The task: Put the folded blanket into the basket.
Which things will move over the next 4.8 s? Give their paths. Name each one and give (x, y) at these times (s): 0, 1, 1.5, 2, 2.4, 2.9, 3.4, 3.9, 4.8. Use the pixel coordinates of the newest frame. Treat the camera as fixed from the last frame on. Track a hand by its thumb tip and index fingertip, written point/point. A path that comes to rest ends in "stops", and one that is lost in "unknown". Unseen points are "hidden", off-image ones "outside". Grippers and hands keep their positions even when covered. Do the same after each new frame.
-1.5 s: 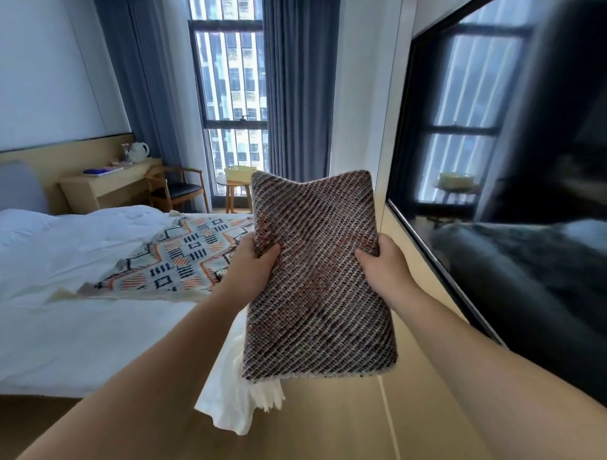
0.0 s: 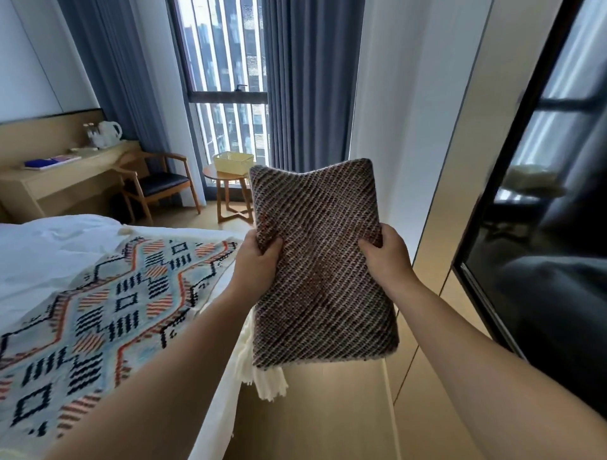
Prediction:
woven tasseled blanket: (321, 266) (319, 199) (318, 186) (296, 167) (288, 162) (285, 152) (270, 146) (254, 136) (240, 160)
left hand: (280, 234)/(274, 226) (299, 167)/(299, 169) (300, 158)/(300, 159) (280, 143)/(278, 146) (275, 139)/(273, 139) (275, 131)/(272, 133) (260, 128)/(258, 128) (243, 121)/(241, 123) (230, 144)/(227, 147)
right hand: (359, 233)/(362, 222) (338, 168)/(338, 169) (330, 156)/(330, 157) (305, 142)/(305, 143) (297, 140)/(296, 140) (292, 132)/(291, 132) (275, 126)/(274, 127) (258, 119)/(257, 118) (240, 141)/(240, 142)

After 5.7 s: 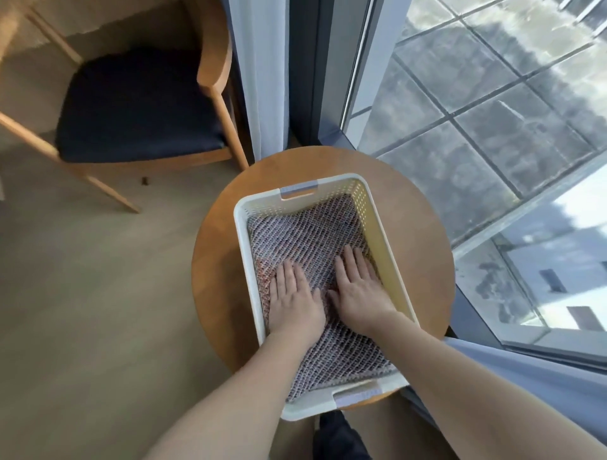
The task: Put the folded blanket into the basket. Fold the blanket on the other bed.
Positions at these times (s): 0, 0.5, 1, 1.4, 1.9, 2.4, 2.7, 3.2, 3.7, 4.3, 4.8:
woven tasseled blanket: (320, 280) (324, 294) (324, 294) (324, 294) hidden hidden hidden hidden hidden hidden hidden
left hand: (316, 284)/(293, 259) (319, 314)/(294, 289) (294, 286)/(284, 267) outside unknown
right hand: (329, 285)/(339, 252) (333, 339)/(343, 293) (328, 286)/(331, 257) (101, 288)/(136, 255) unknown

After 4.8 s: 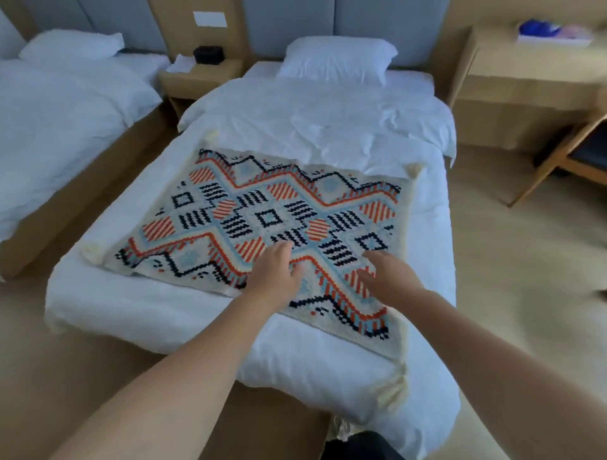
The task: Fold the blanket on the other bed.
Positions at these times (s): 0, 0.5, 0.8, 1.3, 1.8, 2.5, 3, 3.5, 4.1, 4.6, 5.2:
geometric patterned tasseled blanket: (270, 226) (270, 226) (270, 226) (270, 226) (270, 226) (276, 215) (278, 207) (269, 238) (275, 254) (265, 262) (266, 258)
left hand: (303, 258)/(290, 238) (306, 219)/(296, 201) (318, 214)/(314, 199) (341, 214)/(336, 201) (349, 211)/(343, 197) (350, 202)/(345, 187) (346, 186)/(347, 189) (330, 217)/(328, 223) (308, 275)/(308, 279) (299, 316)/(300, 321) (233, 286)/(242, 277)
right hand: (359, 268)/(365, 259) (356, 229)/(363, 223) (351, 225)/(364, 217) (358, 224)/(375, 216) (387, 190)/(397, 183) (413, 196)/(410, 198) (410, 209)/(411, 210) (416, 243)/(413, 247) (414, 305)/(403, 304) (404, 352)/(394, 351) (339, 300)/(332, 307)

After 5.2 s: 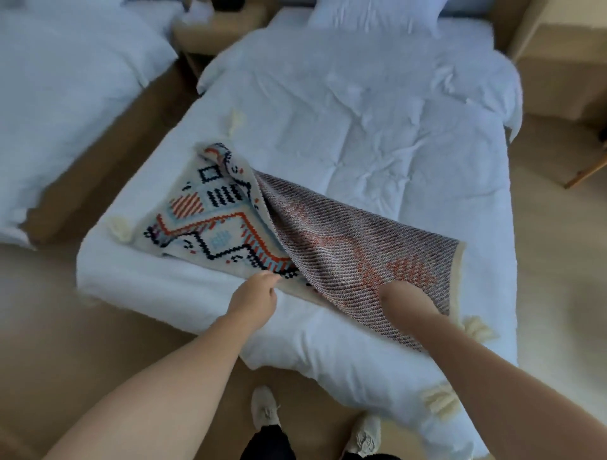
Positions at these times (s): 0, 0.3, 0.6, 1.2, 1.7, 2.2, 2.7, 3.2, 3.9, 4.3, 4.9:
geometric patterned tasseled blanket: (303, 247) (303, 247) (303, 247) (303, 247) (303, 247) (274, 248) (275, 232) (272, 233) (269, 227) (276, 231) (291, 239)
left hand: (270, 283)/(279, 270) (172, 252)/(185, 237) (98, 232)/(117, 222) (125, 186)/(140, 180) (145, 163)/(159, 160) (172, 158)/(184, 157) (193, 157)/(213, 158) (180, 167)/(178, 169) (117, 218)/(117, 217) (123, 242)/(124, 245) (215, 259)/(228, 237)
right hand: (396, 301)/(387, 309) (299, 250)/(292, 260) (211, 238)/(206, 249) (214, 193)/(210, 204) (212, 168)/(217, 169) (232, 164)/(243, 161) (208, 179)/(206, 181) (213, 191)/(213, 197) (186, 228)/(183, 229) (192, 259)/(196, 248) (287, 282)/(293, 272)

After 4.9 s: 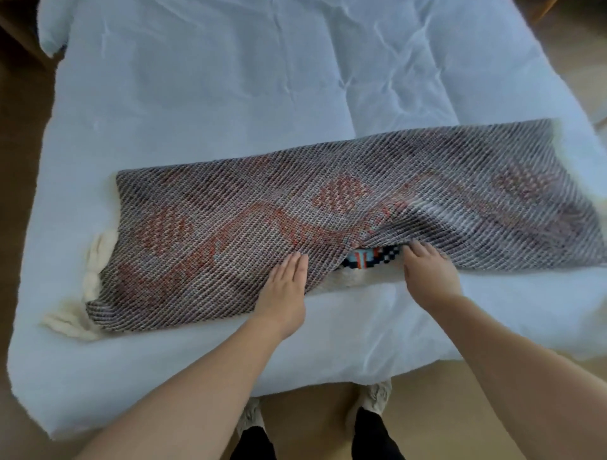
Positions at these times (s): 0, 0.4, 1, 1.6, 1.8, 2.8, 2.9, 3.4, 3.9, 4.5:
geometric patterned tasseled blanket: (341, 213) (345, 215) (345, 227) (345, 227) (345, 227) (394, 214) (401, 209) (371, 227) (337, 243) (268, 234)
left hand: (295, 288)/(298, 248) (300, 291)/(314, 248) (362, 277)/(350, 248) (525, 231)/(484, 209) (559, 225)/(516, 208) (588, 206)/(559, 188) (602, 196)/(566, 181) (485, 281)/(454, 228) (280, 363)/(287, 361) (115, 340)/(131, 348)
right hand: (413, 269)/(406, 252) (457, 276)/(448, 278) (442, 261)/(436, 244) (524, 204)/(521, 176) (541, 177)/(539, 152) (588, 83)/(578, 91) (600, 59)/(583, 67) outside outside (200, 26)/(175, 16)

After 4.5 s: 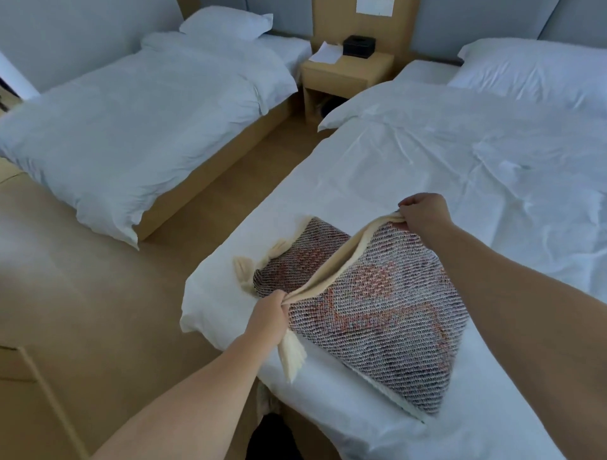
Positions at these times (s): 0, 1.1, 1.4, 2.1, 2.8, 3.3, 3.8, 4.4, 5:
geometric patterned tasseled blanket: (370, 308) (321, 288) (344, 291) (344, 291) (344, 291) (345, 292) (316, 269) (305, 270) (300, 263)
left hand: (286, 299)/(287, 307) (254, 273)/(258, 259) (297, 266)/(298, 252) (387, 345)/(387, 322) (395, 407)/(402, 386) (398, 365)/(387, 328) (329, 297)/(317, 269) (268, 263)/(268, 268) (277, 255)/(280, 244)
right hand: (405, 214)/(398, 210) (310, 218)/(314, 214) (316, 246)/(330, 235) (413, 293)/(437, 285) (418, 323)/(437, 312) (414, 283)/(414, 282) (350, 233)/(353, 234) (303, 222)/(303, 226) (293, 224)/(309, 213)

